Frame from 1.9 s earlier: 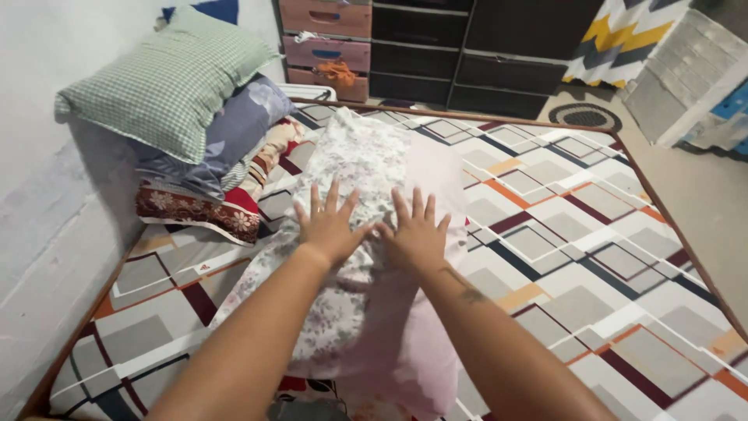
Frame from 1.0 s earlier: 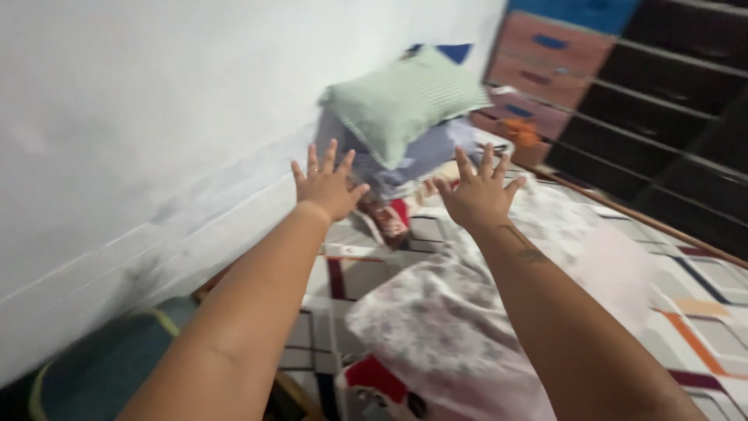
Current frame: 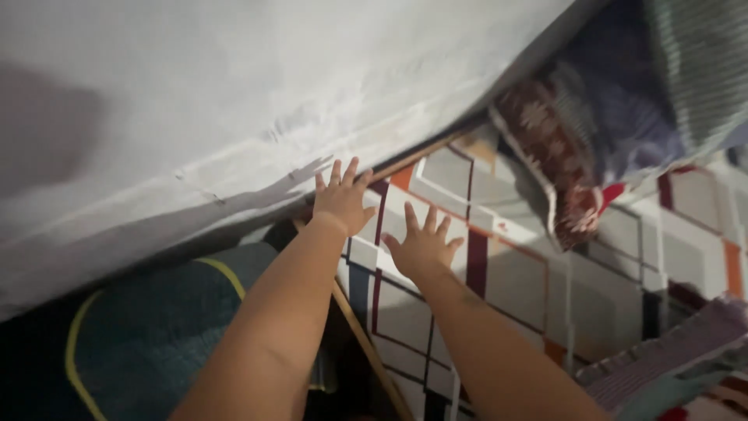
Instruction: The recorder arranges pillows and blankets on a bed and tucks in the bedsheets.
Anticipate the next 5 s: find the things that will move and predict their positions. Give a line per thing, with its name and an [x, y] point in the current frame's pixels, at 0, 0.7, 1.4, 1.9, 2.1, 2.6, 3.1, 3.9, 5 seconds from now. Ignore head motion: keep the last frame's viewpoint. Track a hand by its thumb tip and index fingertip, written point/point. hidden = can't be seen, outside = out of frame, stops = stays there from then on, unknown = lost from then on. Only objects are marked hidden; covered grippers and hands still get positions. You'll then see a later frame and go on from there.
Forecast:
geometric patterned bedsheet: [561, 292] [480, 265] [480, 257] [464, 234] [468, 231] [492, 257] [484, 279] [473, 277] [486, 273]
left hand: [372, 210]/[367, 170] [349, 237]/[332, 208] [352, 235]/[332, 204] [358, 242]/[336, 211] [359, 242]/[340, 212] [356, 295]/[353, 273] [359, 328]/[351, 316] [356, 319]/[351, 312] [396, 409]/[396, 395]
right hand: [382, 238]/[409, 203] [336, 291]/[338, 254] [354, 242]/[352, 193] [359, 242]/[349, 209] [365, 246]/[354, 214] [365, 331]/[358, 299] [359, 338]/[357, 336] [345, 341]/[351, 325] outside/[408, 416]

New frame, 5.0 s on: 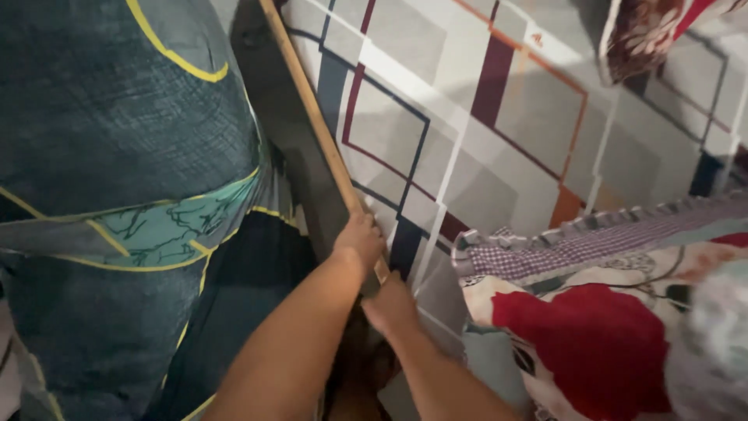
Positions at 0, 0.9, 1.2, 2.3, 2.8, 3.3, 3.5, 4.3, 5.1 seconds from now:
geometric patterned bedsheet: [503, 146] [518, 158] [517, 136] outside outside outside outside outside outside
left hand: [371, 255]/[374, 244] [385, 246]/[379, 241] [381, 263]/[379, 251] outside outside outside outside outside outside
right hand: [359, 291]/[384, 263] [367, 265]/[378, 260] [392, 309]/[393, 282] outside outside outside outside outside outside

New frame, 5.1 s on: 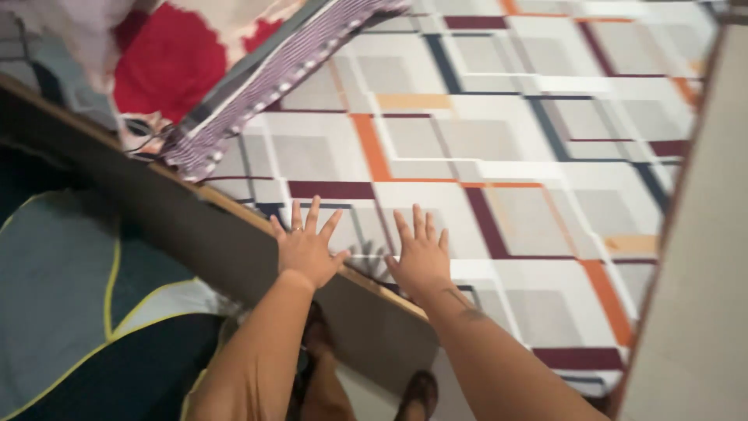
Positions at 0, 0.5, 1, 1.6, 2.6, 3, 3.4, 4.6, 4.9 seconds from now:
geometric patterned bedsheet: [456, 117] [456, 117] [452, 155] [442, 193] [648, 230] [648, 230] [648, 230] [514, 252] [497, 247]
left hand: [347, 254]/[339, 209] [414, 286]/[408, 245] [382, 286]/[379, 261] [392, 309]/[378, 297] [529, 263]/[519, 215] [548, 299]/[529, 254] [523, 283]/[502, 240] [602, 407]/[599, 399] [605, 406]/[588, 380]
right hand: [387, 259]/[399, 211] [450, 298]/[470, 250] [414, 314]/[429, 272] [402, 324]/[410, 306] [600, 253]/[622, 200] [633, 281]/[664, 234] [612, 284]/[640, 232] [626, 401]/[609, 383] [625, 394]/[597, 371]

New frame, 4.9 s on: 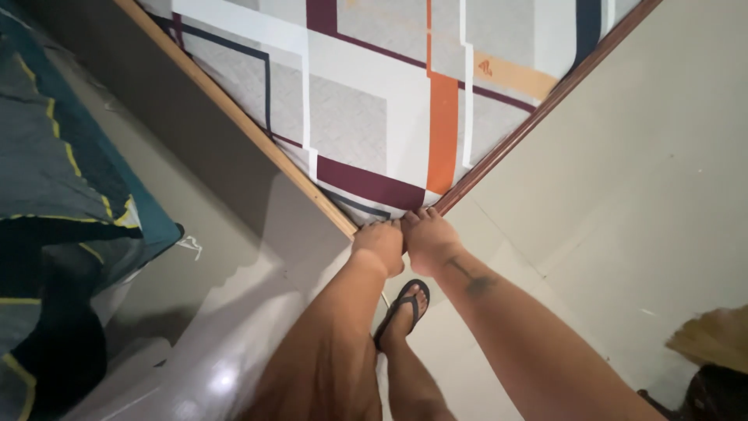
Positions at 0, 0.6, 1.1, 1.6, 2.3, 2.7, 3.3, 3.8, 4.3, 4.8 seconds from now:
geometric patterned bedsheet: [374, 76] [366, 76] outside outside outside outside [417, 26] outside outside outside
left hand: [395, 258]/[394, 231] [397, 249]/[392, 237] [434, 178]/[400, 171] [511, 56]/[467, 11] [596, 31]/[559, 2] [597, 38]/[576, 27] [587, 63]/[559, 58] [602, 46]/[584, 36] outside unknown
right hand: [417, 249]/[404, 223] [405, 238]/[399, 225] [492, 167]/[463, 139] outside outside [637, 38]/[608, 11] [611, 37]/[592, 31] [639, 22]/[615, 15] outside unknown

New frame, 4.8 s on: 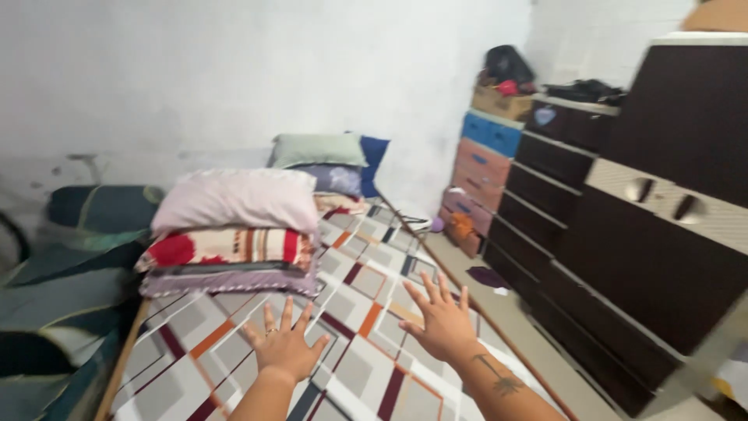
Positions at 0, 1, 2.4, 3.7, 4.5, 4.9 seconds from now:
geometric patterned bedsheet: [345, 310] [345, 310] [345, 310] [345, 310] [429, 384] [427, 388]
left hand: [328, 337]/[310, 303] [506, 267]/[487, 236] [497, 253]/[473, 239] [533, 320]/[513, 322] outside outside
right hand: [402, 324]/[409, 282] [604, 258]/[606, 218] [549, 232]/[537, 209] [539, 296]/[515, 286] [561, 409]/[534, 408] [567, 414]/[558, 416]

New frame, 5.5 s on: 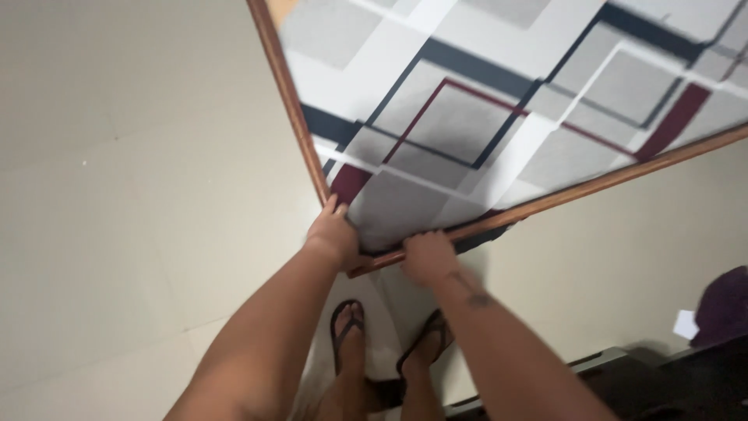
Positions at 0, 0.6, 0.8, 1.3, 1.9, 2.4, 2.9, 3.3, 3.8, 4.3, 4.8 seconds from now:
geometric patterned bedsheet: [491, 94] [518, 12] [518, 12] [518, 12] [566, 27] outside [530, 6] outside outside outside outside
left hand: [367, 263]/[344, 243] [391, 86]/[371, 24] [399, 93]/[373, 48] [554, 36]/outside [746, 87]/outside [689, 145]/[673, 135] [646, 164]/[634, 156] [614, 185]/[615, 183] [625, 173]/[618, 170] outside outside
right hand: [407, 262]/[413, 252] [459, 104]/[474, 38] [480, 95]/[499, 36] [633, 54]/[669, 7] outside [691, 141]/[694, 138] [658, 175]/[656, 166] [631, 174]/[626, 177] [698, 154]/[693, 154] outside outside

